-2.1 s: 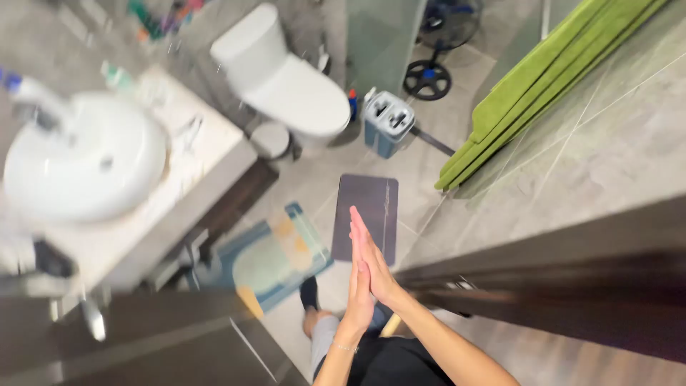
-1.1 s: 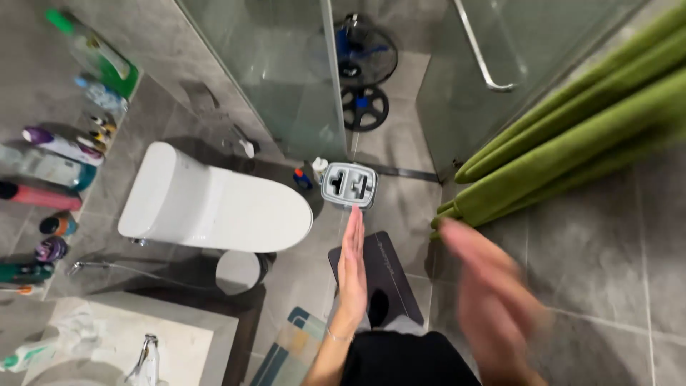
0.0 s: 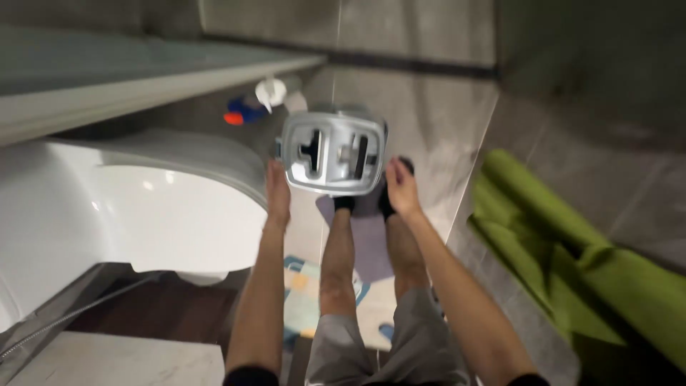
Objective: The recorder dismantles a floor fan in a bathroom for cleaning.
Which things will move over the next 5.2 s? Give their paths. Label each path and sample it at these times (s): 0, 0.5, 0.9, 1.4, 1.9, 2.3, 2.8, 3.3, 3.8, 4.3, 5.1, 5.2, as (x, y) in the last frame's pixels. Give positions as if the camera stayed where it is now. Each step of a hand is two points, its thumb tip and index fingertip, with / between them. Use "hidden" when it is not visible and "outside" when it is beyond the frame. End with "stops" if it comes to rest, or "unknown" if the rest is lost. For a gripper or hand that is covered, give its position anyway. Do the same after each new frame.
grey mop bucket lid: (333, 153) (336, 157) (339, 160) (337, 160) (339, 168) (379, 223) (367, 331) (493, 222) hidden hidden hidden hidden
left hand: (277, 166)/(273, 159) (273, 137)/(291, 141) (280, 138)/(295, 146) (260, 150)/(268, 155) (262, 171)/(267, 175) (366, 334)/(353, 334) outside outside unknown
right hand: (389, 168)/(392, 160) (383, 163)/(384, 158) (383, 165)/(381, 158) (384, 167)/(386, 163) (393, 172)/(394, 166) (460, 186)/(410, 187) (433, 226)/(413, 217) outside/(674, 158) unknown

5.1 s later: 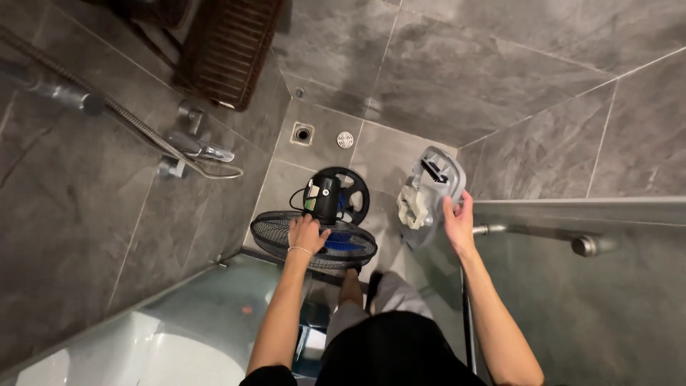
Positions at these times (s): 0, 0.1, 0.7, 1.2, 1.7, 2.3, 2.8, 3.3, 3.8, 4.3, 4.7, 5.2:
grey mop bucket lid: (431, 197) (429, 198) (416, 185) (416, 164) (417, 172) (397, 199) (397, 189) (401, 175) stops
black floor fan with blue blades: (325, 214) (322, 214) (318, 207) (301, 180) (299, 156) (311, 151) (311, 151) (311, 151) (308, 155) (304, 169) (293, 185) (289, 176)
round wire front fan grille: (314, 249) (313, 246) (311, 236) (309, 203) (321, 173) (331, 170) (331, 170) (331, 170) (331, 173) (325, 187) (316, 201) (310, 190)
black fan rim ring: (314, 240) (313, 238) (310, 229) (303, 199) (313, 171) (320, 161) (320, 161) (320, 161) (322, 169) (318, 184) (309, 198) (304, 186)
left hand: (329, 232)/(315, 228) (330, 234)/(317, 232) (312, 199)/(307, 214) (292, 160)/(291, 173) (286, 139)/(289, 156) (379, 193)/(375, 190) (369, 199)/(365, 195) (325, 170)/(322, 166) (311, 146)/(303, 150) (298, 164)/(303, 177) (289, 167)/(294, 181) (284, 185)/(273, 185)
right hand: (445, 199)/(455, 188) (443, 197)/(453, 187) (427, 179)/(434, 172) (434, 159)/(442, 150) (435, 179)/(438, 178) (402, 207)/(413, 210) (401, 202)/(407, 202) (374, 220)/(372, 220) (397, 195)/(394, 194) (358, 169)/(364, 163) (328, 183)/(335, 169) (326, 182)/(340, 156)

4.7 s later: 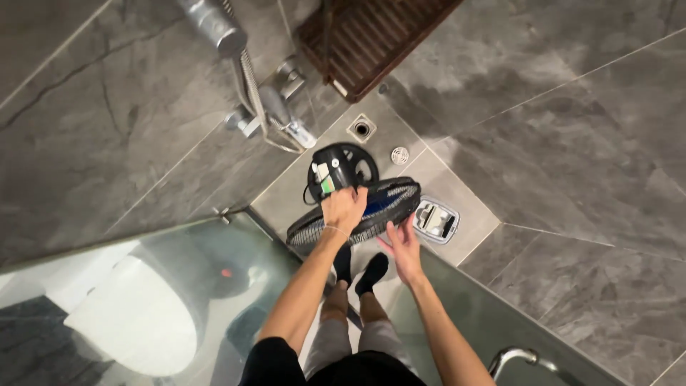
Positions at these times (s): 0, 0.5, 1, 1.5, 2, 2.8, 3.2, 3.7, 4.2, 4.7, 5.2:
black floor fan with blue blades: (345, 193) (349, 185) (344, 191) (346, 177) (353, 169) (354, 168) (343, 185) (342, 189) (345, 200) (345, 206) (343, 195)
round wire front fan grille: (360, 223) (363, 212) (355, 220) (360, 206) (379, 179) (375, 165) (363, 182) (358, 187) (353, 196) (351, 203) (343, 197)
black fan rim ring: (355, 216) (358, 205) (353, 211) (358, 199) (380, 166) (376, 153) (364, 171) (358, 174) (348, 184) (345, 191) (338, 185)
left hand: (361, 184)/(356, 199) (352, 206)/(339, 199) (320, 248)/(293, 239) (293, 252)/(285, 242) (302, 216)/(308, 203) (309, 210)/(311, 201) (294, 237)/(280, 224) (307, 244)/(289, 239) (314, 248)/(293, 241) (313, 246)/(289, 242) (297, 237)/(278, 226)
right hand: (391, 221)/(403, 206) (392, 220)/(416, 197) (385, 226)/(404, 205) (379, 231)/(375, 225) (355, 195)/(346, 192) (356, 193)/(344, 193) (360, 195)/(344, 193) (363, 193)/(348, 193) (419, 179)/(403, 163) (420, 179)/(408, 168) (396, 179)/(386, 171)

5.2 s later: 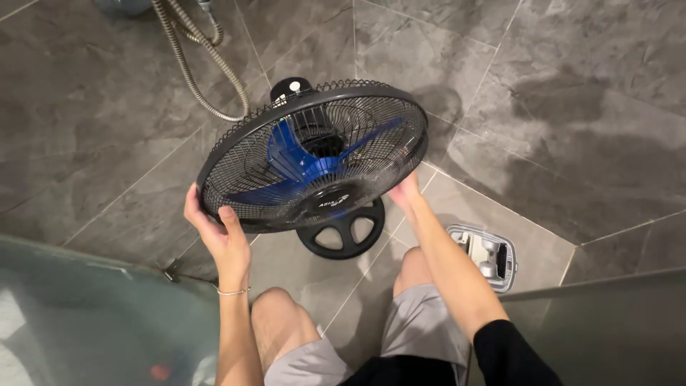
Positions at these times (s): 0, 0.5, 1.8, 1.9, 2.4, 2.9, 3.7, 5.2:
round wire front fan grille: (324, 177) (326, 178) (328, 171) (327, 171) (326, 172) (316, 175) (320, 175) (341, 186)
black fan rim ring: (313, 160) (318, 160) (325, 158) (325, 156) (326, 155) (316, 154) (318, 154) (339, 171)
left hand: (228, 201)/(194, 183) (262, 205)/(194, 190) (303, 150)/(257, 108) (299, 150)/(257, 108) (258, 152)/(225, 122) (237, 181)/(198, 166) (236, 190)/(210, 185) (244, 245)/(243, 234)
right hand: (398, 147)/(383, 143) (405, 151)/(391, 145) (415, 94)/(422, 92) (407, 94)/(412, 82) (394, 83)/(402, 85) (305, 134)/(314, 81) (304, 134)/(315, 85) (383, 130)/(423, 88)

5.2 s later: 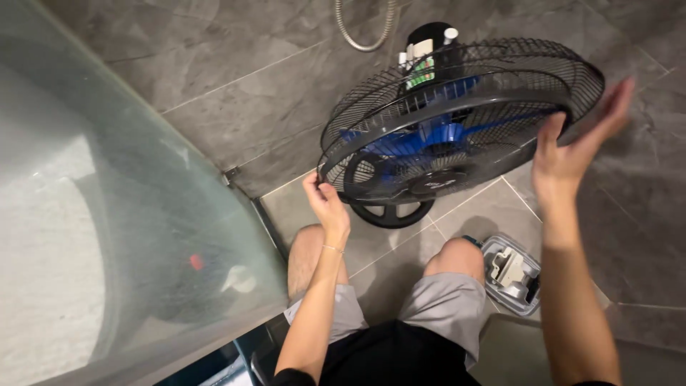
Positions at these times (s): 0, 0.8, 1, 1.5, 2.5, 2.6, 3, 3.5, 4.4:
round wire front fan grille: (439, 163) (396, 233) (399, 238) (402, 240) (430, 234) (424, 234) (416, 235) (423, 229) (483, 243)
black fan rim ring: (443, 147) (407, 227) (405, 250) (410, 253) (432, 216) (433, 219) (438, 230) (452, 217) (354, 202)
left hand: (327, 184)/(323, 172) (360, 249)/(353, 252) (345, 316)/(348, 279) (350, 323)/(354, 282) (327, 193)/(327, 183) (328, 194)/(333, 187) (341, 201)/(351, 204) (366, 242)/(368, 242) (381, 227)/(376, 221)
right hand: (537, 123)/(610, 93) (480, 223)/(489, 207) (490, 263)/(503, 233) (511, 258)/(495, 250) (494, 249)/(520, 229) (503, 250)/(523, 230) (512, 258)/(518, 234) (517, 254)/(531, 229) (599, 277)/(612, 262)

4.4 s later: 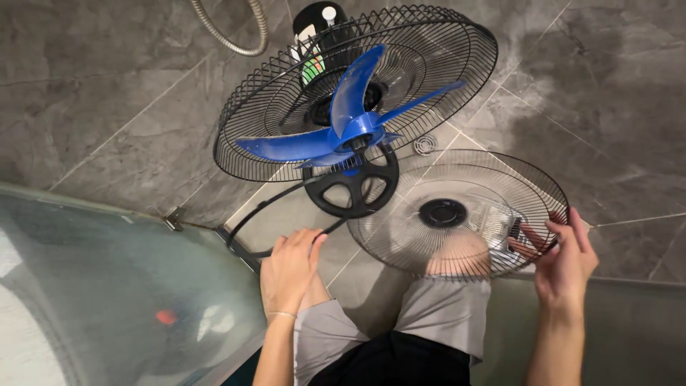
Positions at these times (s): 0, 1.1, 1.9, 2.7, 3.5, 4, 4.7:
grey mop bucket lid: (510, 236) (510, 236) (510, 236) (504, 222) (523, 222) stops
round wire front fan grille: (446, 213) (419, 197) (400, 203) (415, 206) (427, 194) stops
black fan rim ring: (300, 214) (290, 225) (296, 231) stops
left hand: (325, 239)/(320, 233) (332, 239)/(333, 236) (388, 266)/(372, 276) (374, 251)/(374, 257) (341, 207)/(336, 197) (305, 176)/(293, 159) (350, 135)/(335, 127)
right hand: (553, 226)/(565, 204) (480, 189)/(486, 169) (469, 207)/(470, 201) (488, 247)/(478, 253) (432, 184)/(427, 182) (360, 147)/(344, 156) (349, 144)/(346, 160)

